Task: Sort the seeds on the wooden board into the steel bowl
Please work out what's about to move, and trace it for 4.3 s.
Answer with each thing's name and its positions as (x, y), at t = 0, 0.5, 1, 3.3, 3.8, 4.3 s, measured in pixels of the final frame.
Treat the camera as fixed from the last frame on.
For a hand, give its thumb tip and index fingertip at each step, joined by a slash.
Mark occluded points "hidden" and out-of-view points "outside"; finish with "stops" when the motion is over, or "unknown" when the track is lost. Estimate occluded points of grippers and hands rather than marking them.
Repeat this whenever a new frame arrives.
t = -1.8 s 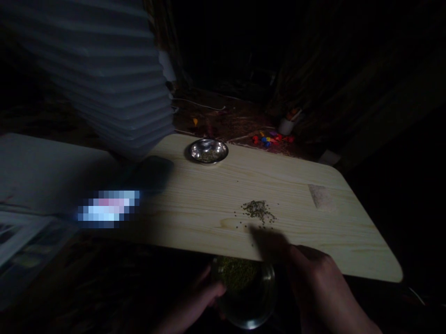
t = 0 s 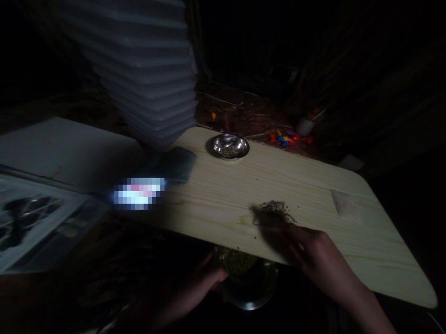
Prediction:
large steel bowl of green seeds: (246, 277) (244, 277) hidden (255, 286) (258, 287) hidden
clear plastic scraper: (268, 225) (261, 208) (264, 214) hidden hidden (295, 233)
left hand: (230, 273)/(238, 255) (223, 273)/(228, 252) unknown
right hand: (287, 243)/(272, 237) (275, 218)/(265, 213) (283, 232)/(264, 217) unknown

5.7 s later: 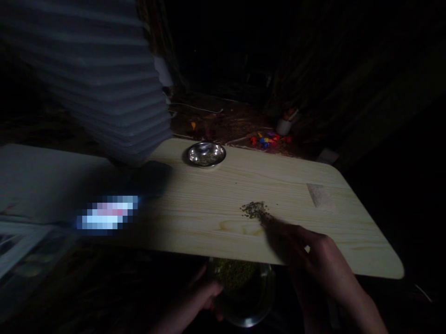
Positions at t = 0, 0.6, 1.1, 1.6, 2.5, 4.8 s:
clear plastic scraper: (272, 226) (277, 226) (267, 251) (271, 231) (271, 230) hidden
right hand: (299, 242)/(284, 231) (304, 243)/(290, 228) (296, 269)/(279, 265) (295, 252)/(280, 246) (292, 246)/(282, 246) unknown

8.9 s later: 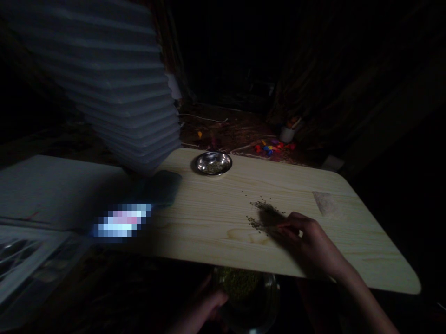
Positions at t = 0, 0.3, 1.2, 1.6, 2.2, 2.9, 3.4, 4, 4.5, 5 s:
clear plastic scraper: (270, 228) (270, 231) (258, 258) (274, 224) (280, 243) (273, 235) (263, 240) (254, 229) (251, 246) (273, 232)
left hand: (225, 296)/(231, 279) (225, 296)/(230, 280) (229, 295)/(234, 274) (228, 296)/(233, 277) (231, 295)/(236, 281) (229, 297)/(234, 277) (227, 296)/(234, 277) (222, 294)/(226, 269) (221, 290)/(227, 269) (225, 294)/(231, 275)
right hand: (280, 229)/(275, 234) (278, 232)/(273, 237) (275, 261)/(264, 263) (286, 226)/(278, 226) (293, 245)/(283, 247) (282, 241)/(275, 244) (274, 243)/(267, 244) (267, 233)/(261, 236) (271, 249)/(261, 250) (281, 233)/(276, 238)

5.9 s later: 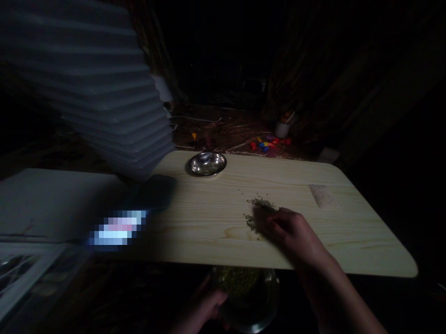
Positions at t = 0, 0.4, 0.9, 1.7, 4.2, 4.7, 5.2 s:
large steel bowl of green seeds: (245, 298) (246, 298) (247, 298) (227, 292) (241, 291) (252, 288) (259, 292)
clear plastic scraper: (262, 221) (266, 229) (268, 235) (222, 223) (269, 179) (270, 203) (272, 218)
pile of green seeds: (256, 213) (256, 216) (258, 210) (258, 210) (258, 210) (271, 199) (277, 209)
left hand: (225, 293)/(229, 278) (225, 291)/(229, 275) (225, 293)/(231, 275) (208, 289)/(212, 281) (221, 288)/(221, 268) (229, 292)/(229, 271) (236, 298)/(238, 276)
right hand: (272, 225)/(265, 224) (276, 230)/(273, 237) (277, 237)/(270, 239) (233, 222)/(225, 225) (282, 178)/(277, 180) (279, 212)/(266, 203) (294, 232)/(276, 218)

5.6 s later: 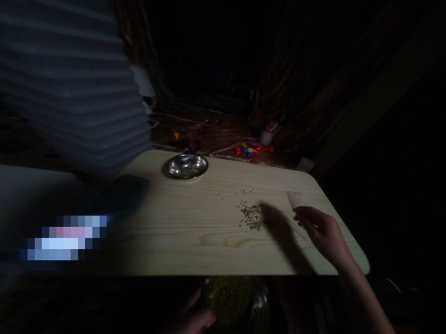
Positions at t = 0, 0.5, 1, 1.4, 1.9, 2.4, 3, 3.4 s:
large steel bowl of green seeds: (236, 305) (241, 310) (235, 315) (233, 313) (230, 312) (228, 311) (235, 312) (232, 314)
clear plastic scraper: (265, 235) (282, 247) (263, 261) (279, 244) (282, 234) (281, 237) (283, 236) (274, 246)
right hand: (299, 217)/(292, 213) (296, 245)/(290, 244) (282, 260)/(277, 266) (293, 243)/(288, 245) (294, 235)/(288, 235) (295, 236)/(289, 237) (299, 238)/(293, 238) (290, 248)/(282, 247)

